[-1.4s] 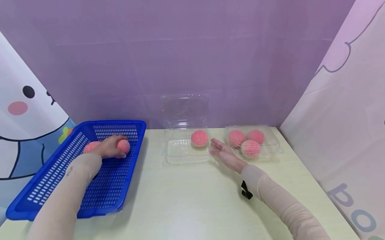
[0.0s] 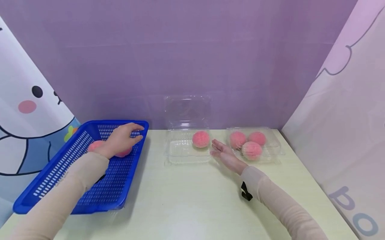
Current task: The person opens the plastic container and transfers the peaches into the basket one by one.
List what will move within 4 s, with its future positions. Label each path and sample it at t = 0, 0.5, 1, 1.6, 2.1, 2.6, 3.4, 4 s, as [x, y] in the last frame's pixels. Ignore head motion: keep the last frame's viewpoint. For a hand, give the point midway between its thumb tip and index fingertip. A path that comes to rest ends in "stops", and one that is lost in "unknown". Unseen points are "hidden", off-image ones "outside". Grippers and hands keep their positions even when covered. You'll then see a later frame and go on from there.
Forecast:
left hand: [141, 133] [173, 136] [190, 141] [195, 138] [204, 138] [206, 140] [205, 143] [202, 139]

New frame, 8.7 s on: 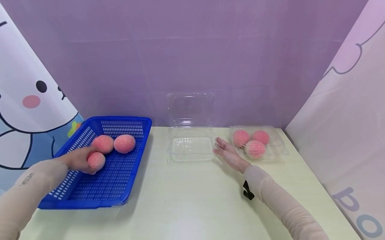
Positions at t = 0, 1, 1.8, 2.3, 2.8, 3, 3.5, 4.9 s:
clear plastic clamshell container: [257, 143] [257, 143] [257, 143] [257, 143] [257, 143] [257, 143] [257, 143] [245, 146]
right hand: [214, 144] [214, 143] [213, 143] [214, 146] [234, 163] [252, 162] [293, 144] [271, 147]

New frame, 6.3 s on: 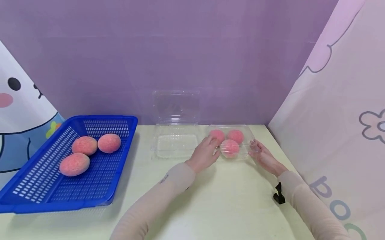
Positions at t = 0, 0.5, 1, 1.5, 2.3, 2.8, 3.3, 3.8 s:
left hand: [218, 149] [223, 146] [224, 147] stops

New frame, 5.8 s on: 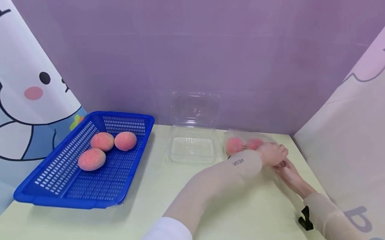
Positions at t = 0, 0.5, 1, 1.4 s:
left hand: [281, 156] [274, 135] [246, 126] [231, 108]

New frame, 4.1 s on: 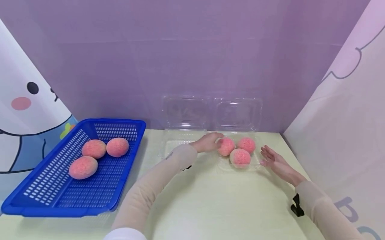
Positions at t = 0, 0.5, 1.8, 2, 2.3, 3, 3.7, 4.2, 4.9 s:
pink peach: [226, 147] [227, 147] [230, 148] [230, 148] [231, 148] [230, 145] [222, 151] [200, 153] [142, 147]
left hand: [223, 140] [230, 146] [232, 151] [232, 151] [232, 151] [234, 145] [225, 152] [203, 154] [148, 147]
right hand: [262, 154] [262, 154] [267, 159] stops

